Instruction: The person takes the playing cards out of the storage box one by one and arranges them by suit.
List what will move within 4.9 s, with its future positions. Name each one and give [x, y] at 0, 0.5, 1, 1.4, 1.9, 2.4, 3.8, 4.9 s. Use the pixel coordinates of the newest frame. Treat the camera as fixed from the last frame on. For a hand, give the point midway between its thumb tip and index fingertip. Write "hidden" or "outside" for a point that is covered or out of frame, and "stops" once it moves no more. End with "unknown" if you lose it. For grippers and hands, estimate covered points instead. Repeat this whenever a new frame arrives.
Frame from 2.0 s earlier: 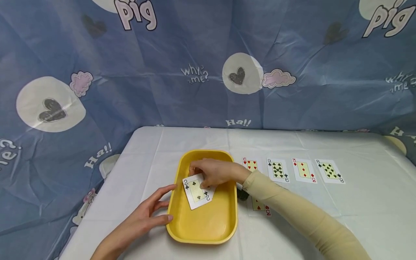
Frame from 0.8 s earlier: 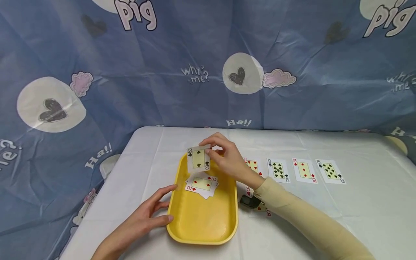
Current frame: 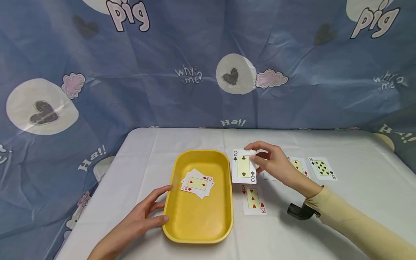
two of clubs playing card: [244, 166] [273, 189] [280, 198] stops
two of diamonds playing card: [197, 183] [197, 183] [197, 183] [197, 183] [197, 183] [197, 183] [195, 186] [195, 149]
right hand: [243, 154] [271, 177] [277, 187] [275, 181] [239, 179] [203, 180] [187, 183] [197, 138]

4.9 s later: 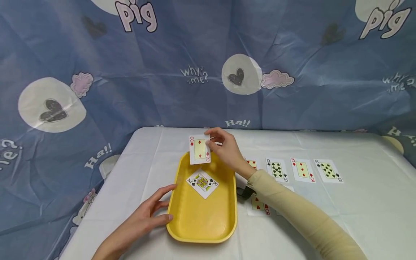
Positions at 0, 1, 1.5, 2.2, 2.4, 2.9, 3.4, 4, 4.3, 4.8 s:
two of diamonds playing card: [200, 149] [252, 160] [302, 178] [317, 202] stops
right hand: [202, 138] [256, 148] [301, 167] [311, 190] [312, 187] [282, 170] [238, 171] [200, 176] [195, 176] [194, 183]

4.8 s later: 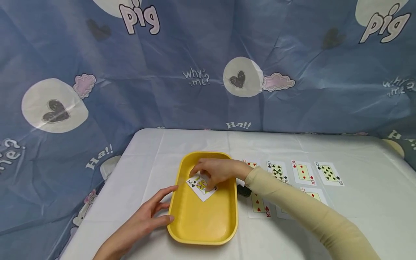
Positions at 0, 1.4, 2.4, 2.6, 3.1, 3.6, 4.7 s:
king of spades playing card: [202, 186] [197, 169] [227, 168] [238, 169] [270, 172] [303, 179] [351, 205]
right hand: [195, 184] [191, 158] [224, 155] [235, 156] [266, 160] [297, 166] [342, 192]

